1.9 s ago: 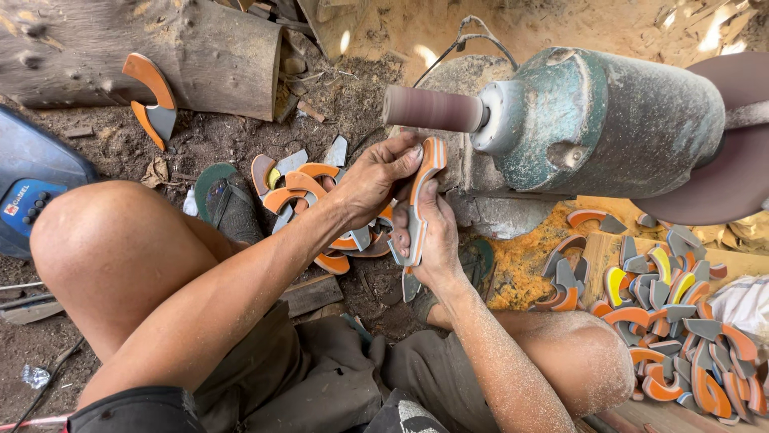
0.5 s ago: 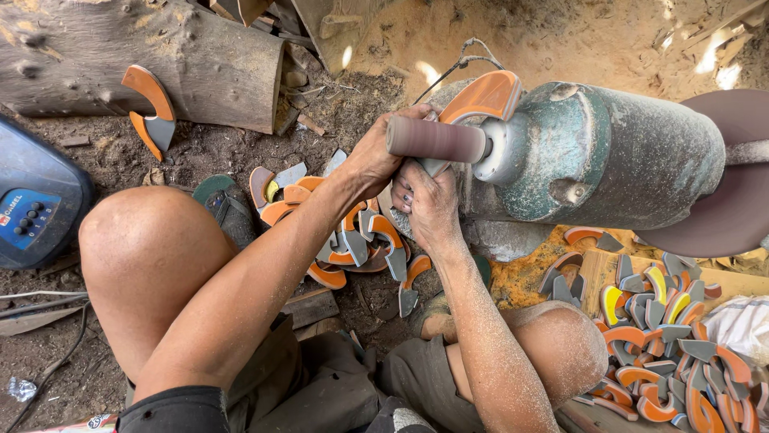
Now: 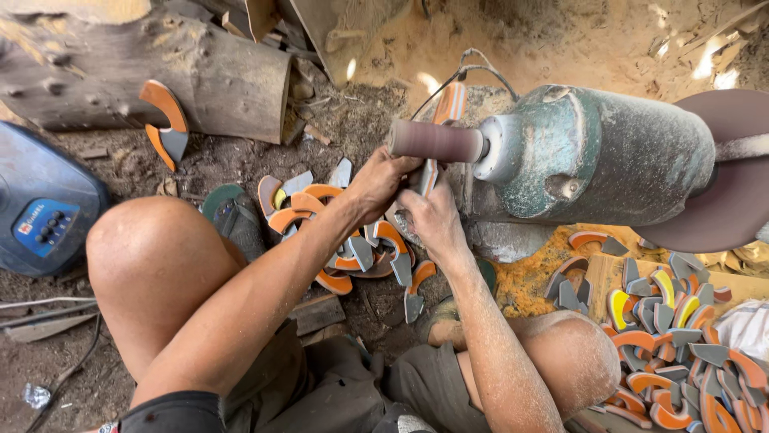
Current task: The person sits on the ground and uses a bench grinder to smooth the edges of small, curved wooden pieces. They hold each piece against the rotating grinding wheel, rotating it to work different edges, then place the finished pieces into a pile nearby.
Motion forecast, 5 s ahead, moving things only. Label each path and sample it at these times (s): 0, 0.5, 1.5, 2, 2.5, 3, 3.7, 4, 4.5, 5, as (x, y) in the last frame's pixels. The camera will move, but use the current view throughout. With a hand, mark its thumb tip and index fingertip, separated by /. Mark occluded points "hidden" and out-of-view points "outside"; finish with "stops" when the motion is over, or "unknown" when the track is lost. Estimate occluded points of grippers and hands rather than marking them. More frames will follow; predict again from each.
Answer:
curved orange and grey wooden piece: (441, 135) (438, 118) (398, 179) (413, 179) (428, 207) (430, 169) (437, 153) (428, 195) (432, 184) (435, 160)
left hand: (423, 156)/(432, 156) (440, 140)/(443, 127) (397, 161)/(408, 152) (366, 165)/(370, 145) (409, 147)/(420, 130) (423, 130)/(428, 111) (430, 119)/(433, 100) (423, 152)/(433, 147) (424, 150)/(433, 142) (429, 129)/(432, 104)
right hand: (406, 193)/(410, 194) (430, 170)/(436, 166) (416, 195)/(420, 181) (449, 205)/(443, 194) (412, 214)/(412, 219) (407, 175)/(412, 192) (412, 171)/(415, 181) (405, 204)/(408, 223) (408, 198)/(412, 218) (412, 176)/(417, 196)

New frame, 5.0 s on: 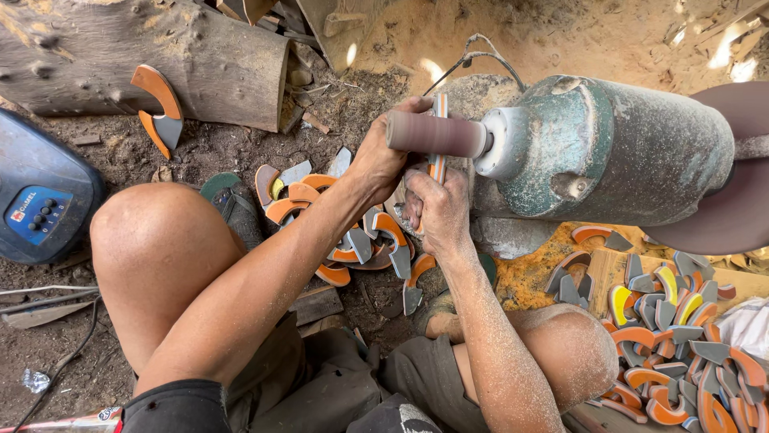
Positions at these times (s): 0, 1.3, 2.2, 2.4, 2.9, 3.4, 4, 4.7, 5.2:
curved orange and grey wooden piece: (437, 162) (437, 170) (437, 223) (432, 212) (434, 168) (435, 222) (434, 222) (445, 170) (434, 202)
left hand: (431, 130)/(435, 103) (439, 141)/(451, 134) (433, 185)/(446, 162) (428, 162)/(436, 152) (428, 125)/(434, 102) (428, 179)/(435, 161) (428, 171)/(443, 161) (434, 118)/(444, 102) (433, 146)/(436, 150)
right hand: (413, 180)/(418, 201) (421, 192)/(424, 205) (412, 236)/(409, 249) (411, 210)/(408, 221) (413, 167)/(414, 172) (413, 225)/(411, 225) (440, 198)/(422, 199) (453, 142)/(435, 142) (442, 173)/(428, 173)

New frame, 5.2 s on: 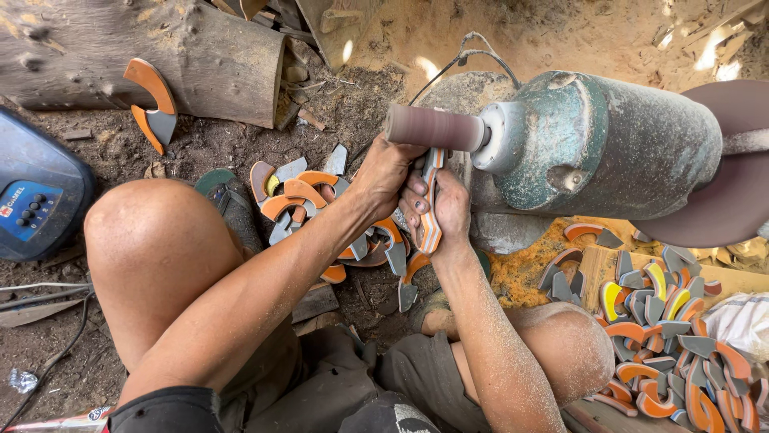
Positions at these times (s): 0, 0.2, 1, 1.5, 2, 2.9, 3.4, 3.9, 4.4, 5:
curved orange and grey wooden piece: (430, 192) (428, 205) (428, 211) (424, 172) (422, 190) (437, 213) (440, 170) (440, 197) (451, 271) hidden
left hand: (429, 137)/(432, 141) (430, 147)/(443, 154) (426, 157)/(441, 146) (423, 113)/(432, 111) (424, 128)/(434, 123) (422, 168)/(443, 152) (425, 109)/(435, 110) (430, 143)/(441, 138) (383, 217)/(385, 190) (394, 216)/(393, 192)
right hand: (437, 164)/(424, 164) (434, 180)/(420, 179) (431, 187)/(416, 193) (433, 141)/(416, 147) (428, 156)/(415, 162) (455, 185)/(435, 190) (452, 145)/(440, 150) (458, 162)/(438, 171) (446, 259)/(449, 265) (451, 281)/(459, 279)

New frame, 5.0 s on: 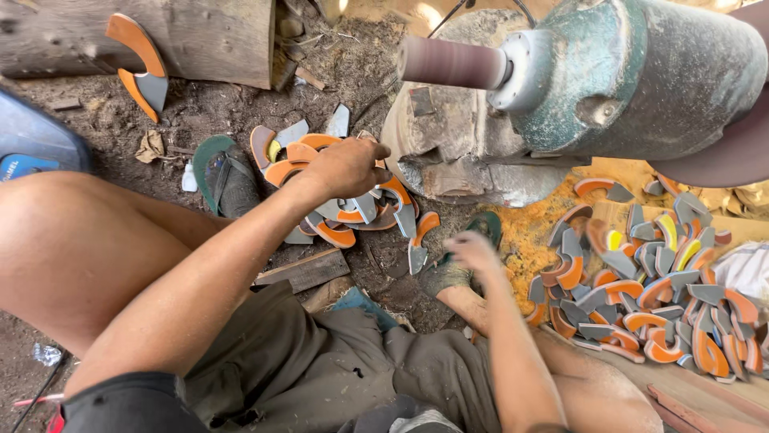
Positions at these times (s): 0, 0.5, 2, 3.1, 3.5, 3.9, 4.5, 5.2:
curved orange and grey wooden piece: (419, 242) (427, 241) (438, 123) (436, 91) (435, 33) (432, 12) (428, 135) (435, 141)
left hand: (389, 176)/(387, 152) (388, 173)/(389, 153) (424, 107)/(437, 99) (423, 78)/(427, 80) (418, 22)/(434, 29) (418, 14)/(427, 18) (421, 85)/(429, 95) (434, 112)/(442, 98)
right hand: (450, 245)/(458, 243) (426, 243)/(436, 242) (398, 165)/(402, 167) (416, 157)/(414, 150) (419, 132)/(422, 137) (422, 116)/(419, 119) (408, 167)/(405, 157) (375, 167)/(378, 153)

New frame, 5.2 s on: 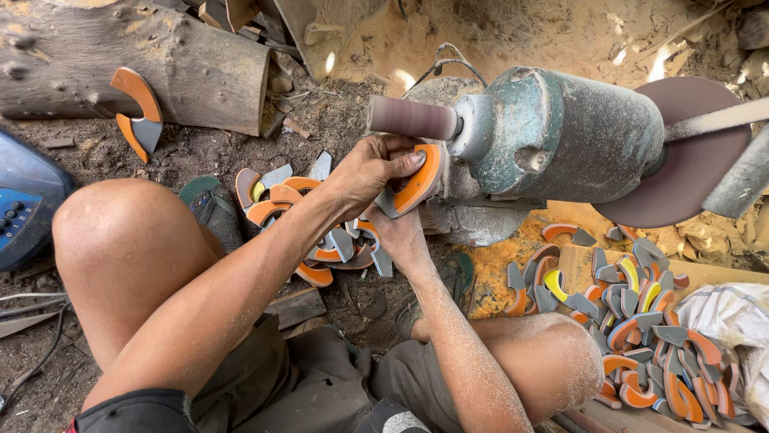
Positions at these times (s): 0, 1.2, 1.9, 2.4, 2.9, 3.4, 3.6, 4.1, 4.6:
curved orange and grey wooden piece: (413, 188) (411, 141) (411, 152) (409, 194) (402, 193) (411, 150) (407, 133) (406, 137) (413, 201)
left hand: (421, 160)/(429, 148) (399, 87)/(404, 93) (407, 113)/(408, 112) (411, 153)/(420, 147) (403, 151)/(410, 148) (400, 115)/(405, 109) (397, 86)/(398, 90) (399, 87)/(402, 92) (412, 161)/(424, 152)
right hand: (368, 206)/(371, 193) (384, 174)/(382, 183) (382, 187)/(377, 202) (366, 215)/(364, 216) (346, 213)/(341, 208) (374, 178)/(369, 175) (374, 162)/(369, 159) (369, 165)/(369, 165) (362, 226)/(359, 223)

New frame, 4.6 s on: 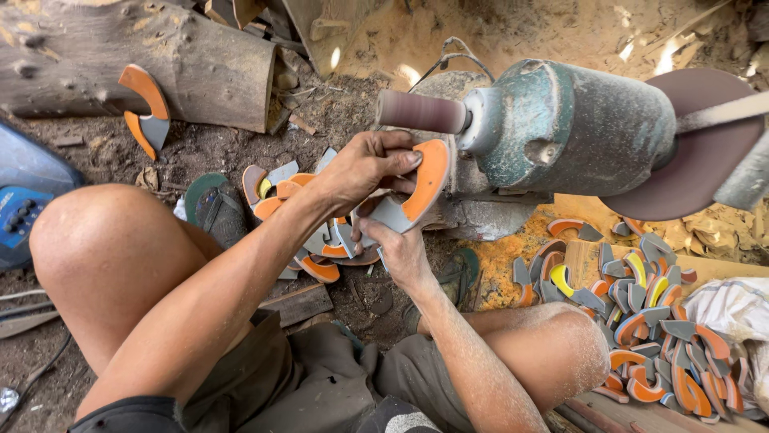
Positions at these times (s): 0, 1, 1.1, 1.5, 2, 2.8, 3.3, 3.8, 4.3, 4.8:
curved orange and grey wooden piece: (416, 198) (429, 190) (429, 189) (430, 187) (424, 151) (428, 183) (426, 201) (427, 174) (427, 117) (421, 180)
left hand: (414, 159)/(426, 151) (409, 158)/(428, 143) (411, 157)/(428, 141) (411, 144)/(426, 132) (410, 91)/(422, 90) (412, 136)/(420, 121) (407, 167)/(429, 151) (418, 132)/(425, 117) (417, 75)/(421, 76) (410, 138)/(421, 127)
right hand: (366, 223)/(363, 221) (448, 195)/(445, 201) (449, 193)/(446, 203) (450, 188)/(441, 199) (439, 155)/(426, 168) (444, 183)/(434, 189) (443, 212)/(431, 207) (436, 178)/(420, 191) (429, 143)/(418, 148) (428, 189)/(412, 202)

